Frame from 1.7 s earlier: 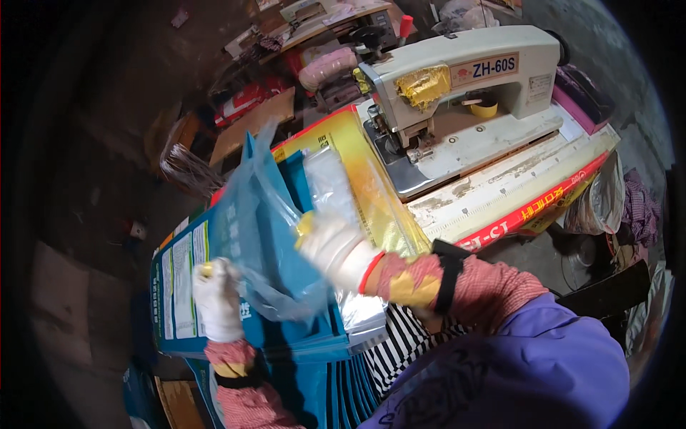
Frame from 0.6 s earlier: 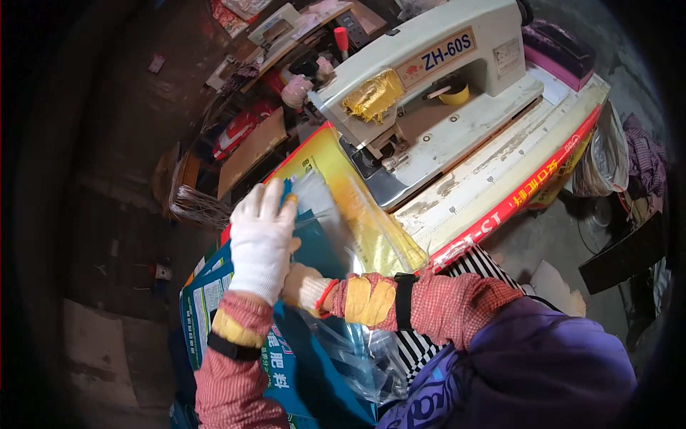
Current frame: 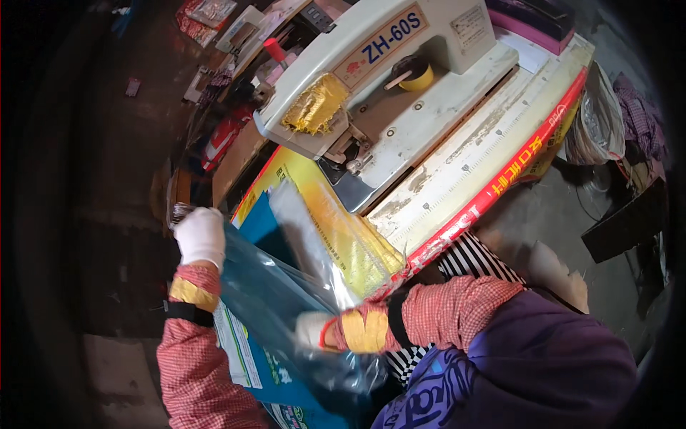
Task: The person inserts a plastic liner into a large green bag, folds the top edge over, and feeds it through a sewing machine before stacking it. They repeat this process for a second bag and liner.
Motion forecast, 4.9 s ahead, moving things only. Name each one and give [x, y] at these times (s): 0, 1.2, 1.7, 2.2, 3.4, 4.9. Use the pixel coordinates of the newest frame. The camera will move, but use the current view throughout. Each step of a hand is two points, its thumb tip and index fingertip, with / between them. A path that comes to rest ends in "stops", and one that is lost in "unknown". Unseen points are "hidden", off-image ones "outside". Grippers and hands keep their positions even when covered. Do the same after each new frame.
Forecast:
teal printed fertilizer bag: [273, 332] [314, 300] [344, 312] [377, 299] [334, 247] [299, 231]
clear plastic liner: [300, 316] [329, 247] [352, 246] [373, 244] [384, 207] [314, 209]
left hand: [210, 214]/[211, 218] [216, 158]/[212, 150] [295, 160]/[295, 157] [314, 170]/[321, 158] [301, 180]/[302, 176] [358, 242]/[329, 258]
right hand: [328, 345]/[309, 336] [379, 280]/[379, 276] [392, 305]/[378, 291] [461, 273]/[450, 260] [358, 187]/[349, 184] [344, 204]/[340, 200]

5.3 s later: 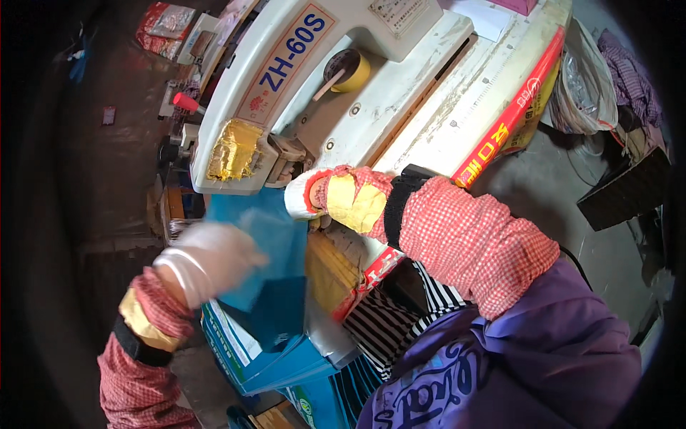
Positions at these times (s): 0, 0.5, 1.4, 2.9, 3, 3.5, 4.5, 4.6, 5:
teal printed fertilizer bag: [263, 273] [249, 272] [256, 263] [228, 270] [223, 267] [224, 260] [235, 210] [247, 228] [232, 269]
clear plastic liner: [268, 234] [300, 230] hidden [275, 218] [273, 220] hidden hidden hidden [276, 222]
left hand: [268, 273]/[241, 266] [362, 370]/[355, 366] [368, 377]/[361, 366] [348, 357]/[335, 355] [337, 355]/[323, 353] [363, 331]/[339, 324] [270, 273]/[268, 245] [247, 272]/[246, 255] [350, 298]/[347, 297]
right hand: [309, 206]/[311, 197] [364, 218]/[373, 214] [325, 217]/[335, 207] [331, 207]/[326, 213] [331, 209]/[325, 215] [350, 232]/[339, 243] [331, 196]/[332, 196] [331, 210]/[335, 208] [315, 217]/[322, 211]

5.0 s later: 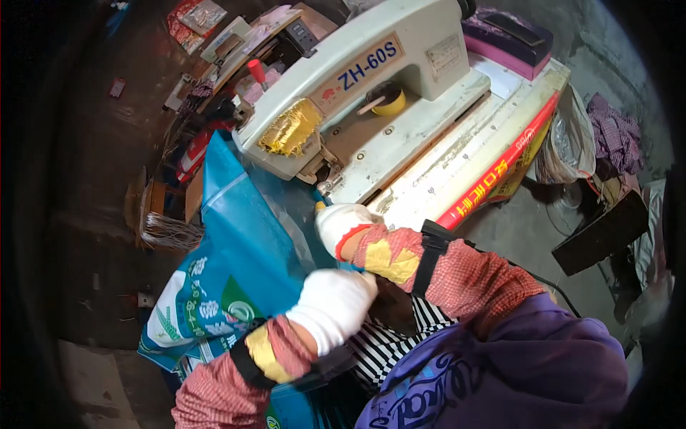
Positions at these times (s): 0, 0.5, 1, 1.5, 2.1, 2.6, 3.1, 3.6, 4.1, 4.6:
teal printed fertilizer bag: [236, 257] [202, 227] [165, 318] [209, 327] [236, 370] [247, 427] outside [301, 427] [248, 428] [248, 428]
clear plastic liner: [292, 220] [242, 193] [198, 234] hidden hidden hidden hidden hidden hidden hidden
clear plastic liner: hidden hidden hidden hidden [303, 281] [303, 281] [303, 281] [303, 281] [299, 284] [282, 273]
left hand: [359, 297]/[355, 296] [291, 269]/[288, 269] [218, 392]/[168, 372] [243, 369]/[246, 369] outside outside outside outside [294, 299]/[283, 300] [253, 305]/[260, 310]
right hand: [324, 225]/[329, 222] [310, 245]/[295, 217] [273, 335]/[273, 322] [328, 324]/[317, 318] [283, 314]/[271, 304] [279, 343]/[270, 340] [345, 365]/[338, 359] [362, 357]/[355, 355] [301, 290]/[298, 287] [269, 301]/[276, 295]

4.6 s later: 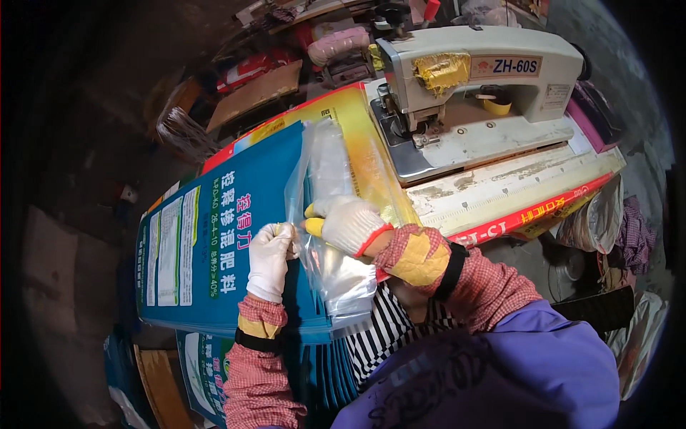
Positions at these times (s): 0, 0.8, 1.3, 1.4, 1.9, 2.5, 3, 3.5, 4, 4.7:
teal printed fertilizer bag: [225, 236] [219, 242] [225, 262] [228, 267] [237, 265] [232, 296] [246, 250] [287, 252] [284, 264] [338, 295]
clear plastic liner: [327, 204] [258, 214] [246, 288] [238, 287] [331, 277] [295, 300] [293, 225] [355, 203] [355, 212] [384, 205]
left hand: [288, 222]/[292, 231] [209, 249]/[208, 257] [138, 315]/[136, 319] [116, 331]/[118, 337] [339, 327]/[333, 317] [261, 171]/[272, 143] [281, 15]/[278, 9] [325, 41]/[324, 40] [301, 48]/[302, 45] [357, 127]/[368, 118]
right hand: [312, 224]/[317, 222] [304, 243]/[304, 235] [290, 211]/[289, 203] [302, 183]/[299, 181] [276, 218]/[279, 207] [263, 288]/[259, 256] [341, 348]/[336, 339] [447, 222]/[459, 195] [410, 246]/[406, 231] [462, 270]/[454, 261]

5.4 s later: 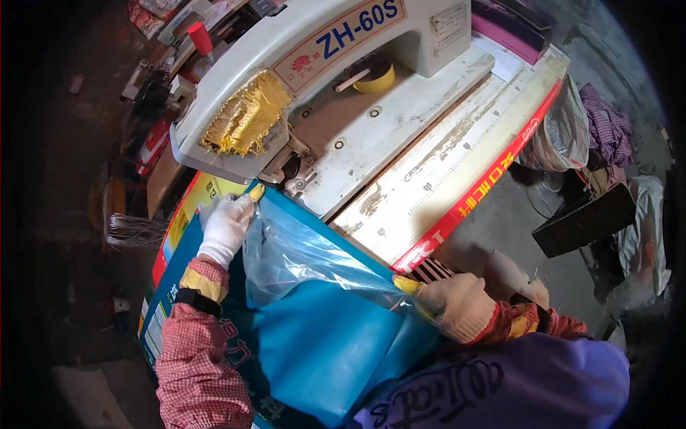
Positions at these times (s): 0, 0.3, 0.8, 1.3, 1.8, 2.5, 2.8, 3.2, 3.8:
teal printed fertilizer bag: [316, 338] [316, 328] [268, 297] [239, 254] [232, 299] [248, 301] [232, 282] [200, 272] [221, 303]
clear plastic liner: [300, 255] [308, 246] [333, 274] [266, 232] [269, 270] [313, 281] [291, 243] [251, 261] [257, 236]
left hand: [251, 204]/[253, 200] [260, 180]/[261, 176] [208, 172]/[207, 165] [362, 346]/[318, 327] outside [372, 407]/[365, 404] [365, 396]/[349, 389] [275, 396]/[262, 389] [360, 410]/[349, 407]
right hand: [417, 308]/[424, 304] [409, 293]/[430, 305] [303, 223]/[305, 218] [303, 228]/[292, 219] [313, 227]/[310, 219] [313, 238]/[317, 215] [300, 235]/[305, 221] [291, 253]/[291, 246] [292, 199]/[300, 219]

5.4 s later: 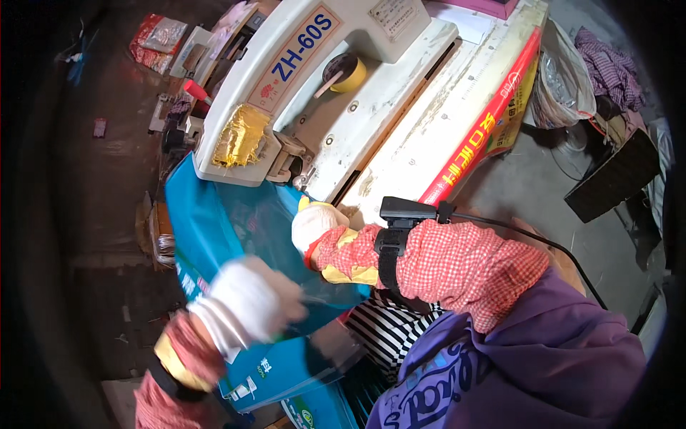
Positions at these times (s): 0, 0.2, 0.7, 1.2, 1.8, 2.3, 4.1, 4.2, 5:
teal printed fertilizer bag: [230, 236] [239, 258] [238, 267] [239, 277] [242, 271] [243, 263] [238, 265] [235, 268] [221, 244]
clear plastic liner: [263, 225] [282, 216] [296, 234] [292, 231] [315, 241] [316, 244] [300, 235] [294, 227] hidden
left hand: [288, 309]/[283, 304] [391, 324]/[388, 320] [318, 257]/[296, 249] [262, 246]/[255, 242] [290, 219]/[281, 219] [289, 225]/[279, 222] [309, 244]/[317, 226] [328, 262]/[327, 253] [304, 224]/[304, 221]
right hand: [321, 230]/[317, 231] [316, 221]/[319, 219] [349, 256]/[349, 225] [327, 213]/[329, 201] [310, 217]/[298, 216] [305, 221]/[296, 225] [316, 210]/[322, 224] [323, 224]/[334, 235] [321, 231]/[327, 241]

